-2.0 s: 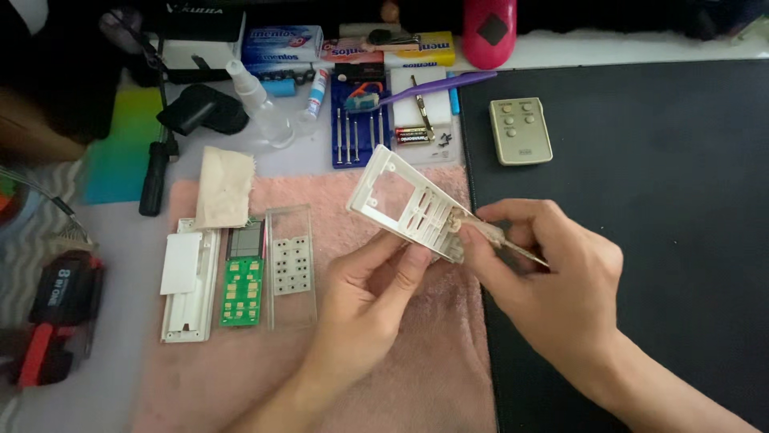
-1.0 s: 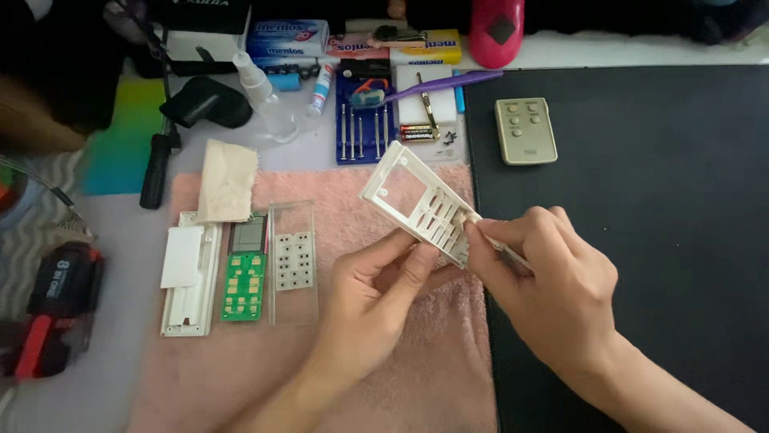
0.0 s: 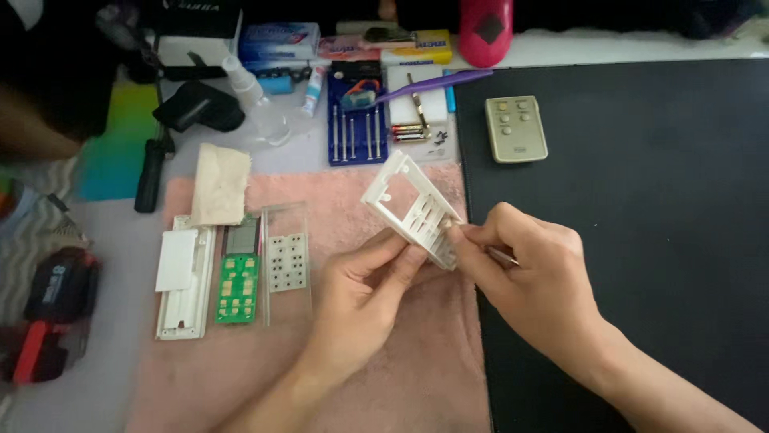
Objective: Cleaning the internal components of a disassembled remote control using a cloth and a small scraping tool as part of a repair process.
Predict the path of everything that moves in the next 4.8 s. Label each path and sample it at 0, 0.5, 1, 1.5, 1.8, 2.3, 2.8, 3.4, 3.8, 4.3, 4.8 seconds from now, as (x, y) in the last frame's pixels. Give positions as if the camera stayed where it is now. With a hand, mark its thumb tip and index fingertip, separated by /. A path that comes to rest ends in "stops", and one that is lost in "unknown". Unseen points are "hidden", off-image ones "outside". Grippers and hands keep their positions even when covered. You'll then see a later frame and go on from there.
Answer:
white remote front casing: (415, 210) (401, 200) (405, 198) (416, 204) (413, 201) (421, 207) (414, 203) (416, 204) (425, 212) (420, 207) (419, 206)
small crumpled cleaning cloth: (448, 226) (445, 212) (462, 224) (452, 229) (455, 223) (451, 231) (460, 237) (461, 248) (476, 251) (467, 254) (464, 244)
thin metal scraping tool: (493, 251) (474, 222) hidden hidden hidden (493, 246) (507, 251) (486, 259) (492, 258) (484, 263) (490, 256)
right hand: (457, 237)/(496, 263) (461, 224)/(469, 217) (481, 230)/(480, 228) (473, 232)/(472, 250) (473, 226)/(478, 246) (466, 234)/(479, 244) (477, 231)/(492, 251) (450, 248)/(454, 235) (459, 240)/(459, 236) (458, 249)/(453, 243) (460, 247)/(454, 239)

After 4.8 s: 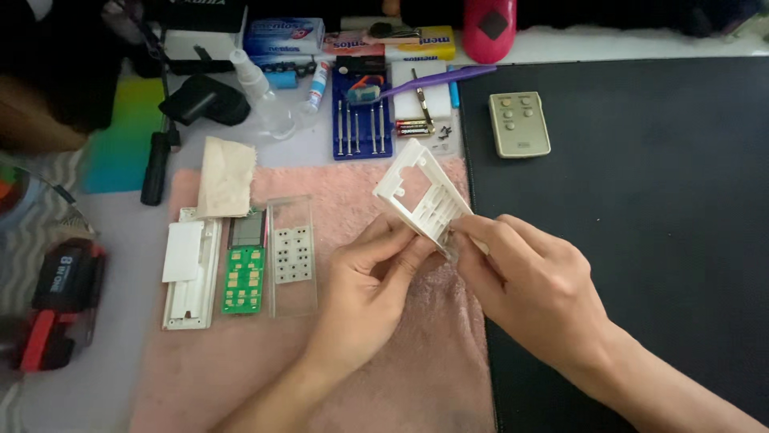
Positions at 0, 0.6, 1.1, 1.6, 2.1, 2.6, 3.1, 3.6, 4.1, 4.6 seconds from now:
white remote front casing: (424, 197) (408, 186) (422, 193) (426, 196) (421, 193) (422, 195) (429, 207) (427, 201) (420, 194) (413, 193)
small crumpled cleaning cloth: (469, 235) (466, 223) (458, 230) (450, 236) (443, 242) (464, 251) (474, 257) hidden hidden hidden
thin metal scraping tool: (495, 246) (503, 237) (501, 245) (498, 253) (496, 261) (490, 258) (493, 262) hidden hidden hidden
left hand: (431, 243)/(447, 224) (412, 227)/(430, 195) (427, 239)/(443, 212) (425, 239)/(443, 219) (421, 236)/(440, 213) (425, 241)/(444, 218) (436, 243)/(454, 220) (434, 242)/(450, 216) (421, 237)/(441, 206) (418, 234)/(436, 203)
right hand: (465, 238)/(459, 230) (478, 222)/(473, 219) (462, 246)/(449, 231) (450, 261)/(441, 234) (458, 252)/(437, 242) (455, 254)/(446, 248) (457, 256)/(477, 264) (456, 247)/(480, 267) (457, 245)/(452, 237) (460, 241)/(452, 227)

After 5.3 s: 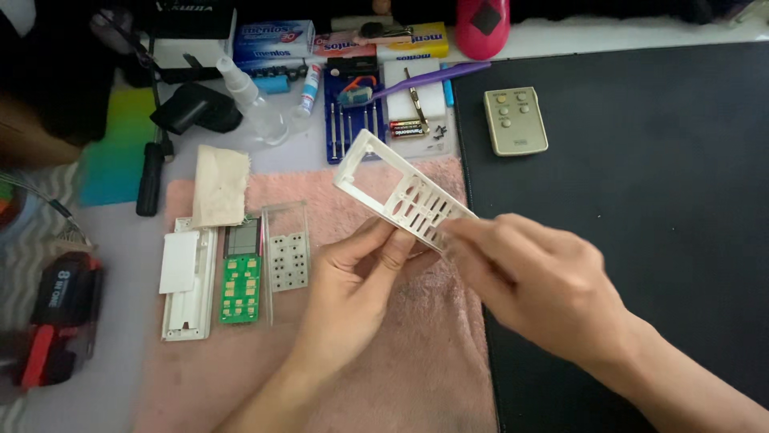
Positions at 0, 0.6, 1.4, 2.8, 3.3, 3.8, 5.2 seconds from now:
small crumpled cleaning cloth: hidden (468, 246) hidden (460, 248) (453, 243) (457, 242) (436, 253)
thin metal scraping tool: hidden (492, 253) hidden (484, 251) (474, 251) hidden hidden
left hand: (410, 236)/(430, 207) (414, 240)/(429, 213) (419, 245)/(435, 222) (418, 239)/(434, 222) (416, 236)/(432, 220) (413, 234)/(428, 215) (382, 215)/(403, 201)
right hand: (457, 250)/(447, 228) (455, 250)/(443, 236) (457, 255)/(458, 248) (449, 252)/(449, 251) (455, 250)/(453, 240) (449, 244)/(452, 238) (459, 250)/(433, 233)

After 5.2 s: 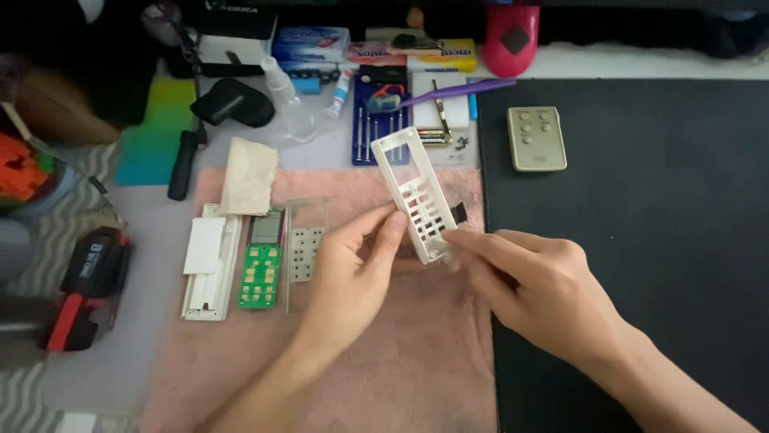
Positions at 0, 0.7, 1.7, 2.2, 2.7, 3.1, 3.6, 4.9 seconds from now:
white remote front casing: (415, 195) (424, 195) (440, 192) (435, 191) (401, 206) (388, 210) (391, 213) (437, 208)
thin metal scraping tool: hidden (493, 262) (475, 258) (488, 254) (493, 250) (490, 251) (497, 254) (491, 267)
left hand: (403, 216)/(423, 205) (431, 259)/(424, 209) (450, 257)/(458, 222) (439, 246)/(440, 208) (440, 250)/(418, 216) (447, 253)/(417, 222) (445, 253)/(429, 233) (454, 275)/(465, 226)
right hand: (474, 256)/(450, 238) (463, 260)/(472, 249) (459, 263)/(454, 241) (467, 252)/(451, 236) (461, 247)/(453, 246) (460, 258)/(458, 238) (464, 252)/(456, 253) (464, 265)/(465, 249)

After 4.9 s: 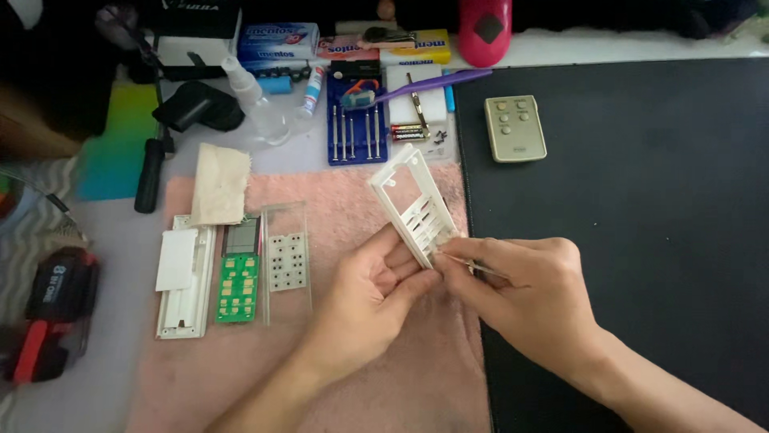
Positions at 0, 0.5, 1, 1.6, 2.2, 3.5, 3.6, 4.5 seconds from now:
white remote front casing: (416, 207) (416, 211) (410, 205) (413, 207) (420, 207) (401, 199) (407, 201) (415, 212)
small crumpled cleaning cloth: (437, 253) (440, 258) (435, 250) (440, 250) (443, 252) (461, 239) (456, 239) (449, 238)
thin metal scraping tool: (473, 265) (472, 259) (469, 254) (480, 254) (471, 252) (505, 242) (495, 245) hidden
left hand: (437, 275)/(445, 224) (442, 274)/(448, 235) (436, 274)/(440, 222) (439, 271)/(439, 217) (446, 274)/(450, 231) (434, 264)/(429, 209) (437, 268)/(435, 216) (441, 273)/(440, 231)
right hand: (446, 264)/(447, 247) (444, 258)/(441, 244) (440, 248)/(438, 241) (457, 245)/(461, 243) (451, 244)/(447, 241) (463, 243)/(458, 235) (468, 246)/(460, 245) (459, 242)/(476, 253)

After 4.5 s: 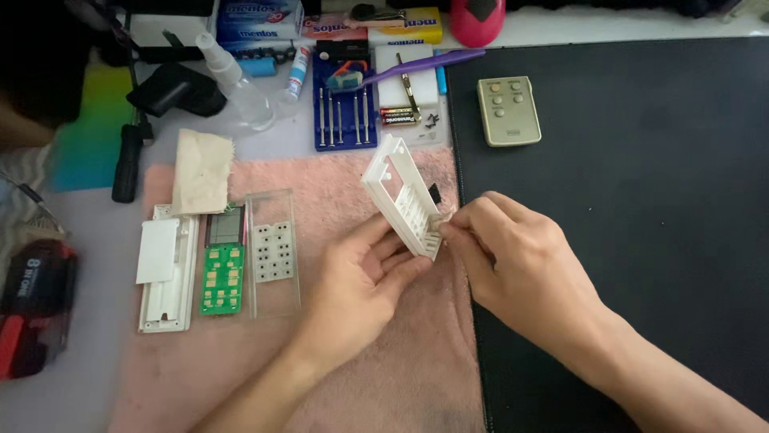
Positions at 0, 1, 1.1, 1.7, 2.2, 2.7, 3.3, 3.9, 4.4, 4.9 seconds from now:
white remote front casing: (404, 198) (403, 203) (405, 205) (389, 187) (375, 188) (361, 191) (370, 197) (407, 218) (408, 214) (384, 204)
small crumpled cleaning cloth: (437, 225) (436, 242) (440, 242) (478, 224) (479, 249) (437, 245) stops
thin metal scraping tool: hidden (480, 245) (486, 243) (534, 213) (531, 227) (523, 229) (514, 231) (414, 263) (424, 278) (499, 236)
left hand: (431, 261)/(430, 218) (431, 268)/(430, 227) (431, 268)/(434, 229) (423, 254)/(411, 180) (363, 223)/(391, 164) (338, 205)/(371, 153) (346, 207)/(397, 182) (380, 225)/(440, 231) (384, 224)/(424, 170) (355, 212)/(407, 192)
right hand: (449, 229)/(466, 240) (439, 257)/(451, 267) (447, 259)/(458, 264) (489, 231)/(483, 242) (493, 248)/(501, 259) (463, 252)/(450, 248) (492, 248)/(490, 233) (432, 276)/(420, 259) (437, 283)/(427, 276) (484, 231)/(491, 253)

